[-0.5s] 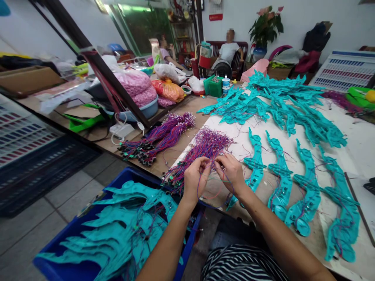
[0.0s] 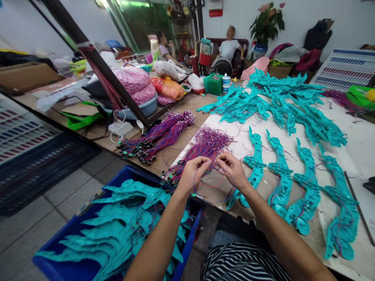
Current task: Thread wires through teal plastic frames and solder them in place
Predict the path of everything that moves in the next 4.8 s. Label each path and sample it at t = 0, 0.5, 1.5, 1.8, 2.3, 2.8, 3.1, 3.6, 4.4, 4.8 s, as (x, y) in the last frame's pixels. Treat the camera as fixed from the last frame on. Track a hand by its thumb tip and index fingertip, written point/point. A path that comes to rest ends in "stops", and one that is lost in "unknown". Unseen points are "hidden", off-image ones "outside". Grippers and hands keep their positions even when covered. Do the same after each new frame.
red and blue wire harness: (213, 165) (215, 161) (216, 144) (211, 125) (195, 98) (199, 107) (206, 110) (210, 117) (235, 129) (234, 133)
left hand: (213, 160)/(212, 164) (211, 153)/(210, 161) (207, 143)/(205, 148) (202, 110)/(200, 119) (143, 65)/(168, 80) (172, 90)/(179, 94) (178, 96)/(183, 98) (194, 100)/(195, 109) (237, 128)/(229, 136) (231, 127)/(227, 135)
right hand: (217, 159)/(215, 163) (223, 149)/(220, 150) (230, 135)/(227, 133) (233, 114)/(229, 120) (224, 102)/(228, 108) (219, 102)/(218, 109) (225, 102)/(224, 105) (230, 107)/(231, 112) (235, 122)/(234, 121) (241, 129)/(240, 131)

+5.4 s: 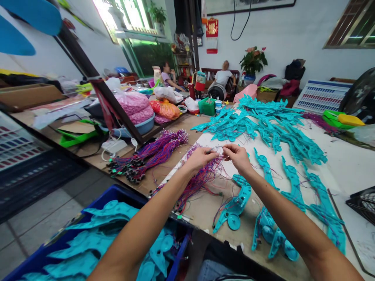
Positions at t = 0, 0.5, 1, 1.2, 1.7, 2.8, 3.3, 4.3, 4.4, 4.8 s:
red and blue wire harness: (220, 155) (213, 155) (203, 151) (197, 147) (183, 121) (199, 146) (201, 147) (208, 149) (206, 150) (205, 148)
left hand: (222, 155)/(215, 159) (212, 146)/(205, 150) (190, 134)/(184, 138) (182, 123)/(179, 125) (141, 53)/(155, 65) unknown
right hand: (222, 148)/(223, 148) (217, 162)/(218, 165) (233, 153)/(231, 150) (234, 157)/(230, 153) (226, 156)/(222, 154) (199, 140)/(205, 145) (201, 145)/(202, 144) (208, 148)/(211, 145) (207, 148)/(211, 145) (207, 149)/(208, 145)

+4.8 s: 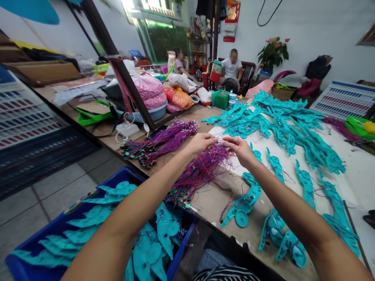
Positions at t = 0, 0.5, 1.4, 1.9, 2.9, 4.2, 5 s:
red and blue wire harness: (220, 142) (219, 142) (226, 143) (228, 145) (228, 147) (222, 145) (202, 114)
left hand: (221, 139)/(215, 143) (220, 138)/(213, 145) (226, 143)/(224, 145) (229, 147)/(225, 150) (227, 152)/(226, 153) (211, 139)/(208, 143) (199, 96)/(197, 100)
right hand: (223, 143)/(223, 140) (223, 141)/(224, 141) (227, 141)/(228, 140) (227, 142)/(228, 141) (229, 140)/(230, 140) (247, 141)/(244, 139) (237, 138)/(231, 136)

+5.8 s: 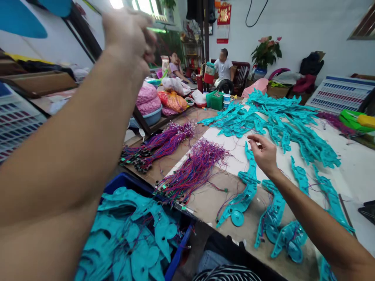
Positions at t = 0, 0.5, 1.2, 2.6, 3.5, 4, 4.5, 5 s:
red and blue wire harness: (170, 82) (196, 71) (196, 102) (260, 166) (221, 148) (275, 144) (214, 217) (218, 198)
left hand: outside/(179, 32) (210, 12)/(219, 9) (173, 104)/(176, 104) (188, 173)/(187, 171) (149, 127)/(148, 127) (158, 192)/(156, 190) (213, 177)/(221, 181) (215, 199)/(219, 198)

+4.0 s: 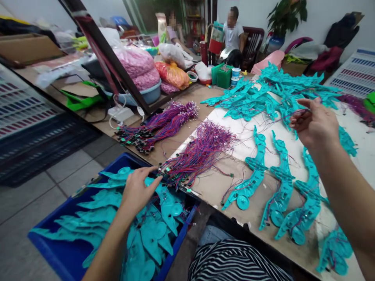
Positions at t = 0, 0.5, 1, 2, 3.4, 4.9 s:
red and blue wire harness: (296, 129) (222, 203) (226, 183) (229, 174) (229, 173) (225, 175)
left hand: (163, 175)/(160, 172) (220, 162)/(228, 167) (223, 185)/(225, 183) (224, 171)/(223, 178) (225, 168)/(222, 172) (220, 178)/(218, 172)
right hand: (314, 98)/(300, 102) (240, 246)/(222, 241) (232, 190)/(226, 190) (240, 164)/(240, 164) (236, 170)/(234, 170) (230, 165)/(231, 166)

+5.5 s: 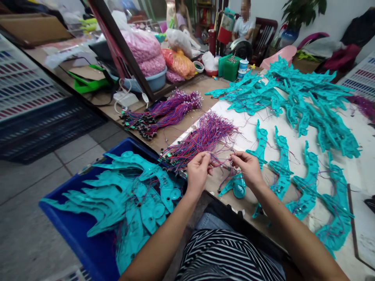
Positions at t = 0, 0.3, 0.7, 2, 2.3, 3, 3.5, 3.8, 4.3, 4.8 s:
red and blue wire harness: (221, 162) (222, 158) (214, 159) (216, 156) (217, 159) (221, 169) (224, 164) stops
left hand: (214, 154)/(214, 156) (204, 143)/(209, 150) (208, 143)/(213, 146) (205, 145)/(203, 152) (213, 160)/(210, 166) (218, 169)/(214, 173) (227, 165)/(220, 170) (223, 162)/(219, 166) (229, 167)/(220, 169) (224, 161)/(216, 167)
right hand: (230, 156)/(230, 156) (237, 152)/(236, 149) (222, 156)/(220, 156) (224, 136)/(224, 139) (224, 138)/(225, 142) (225, 158)/(224, 153) (224, 156)/(222, 151) (228, 152)/(225, 151) (220, 154)/(217, 152) (224, 162)/(221, 162)

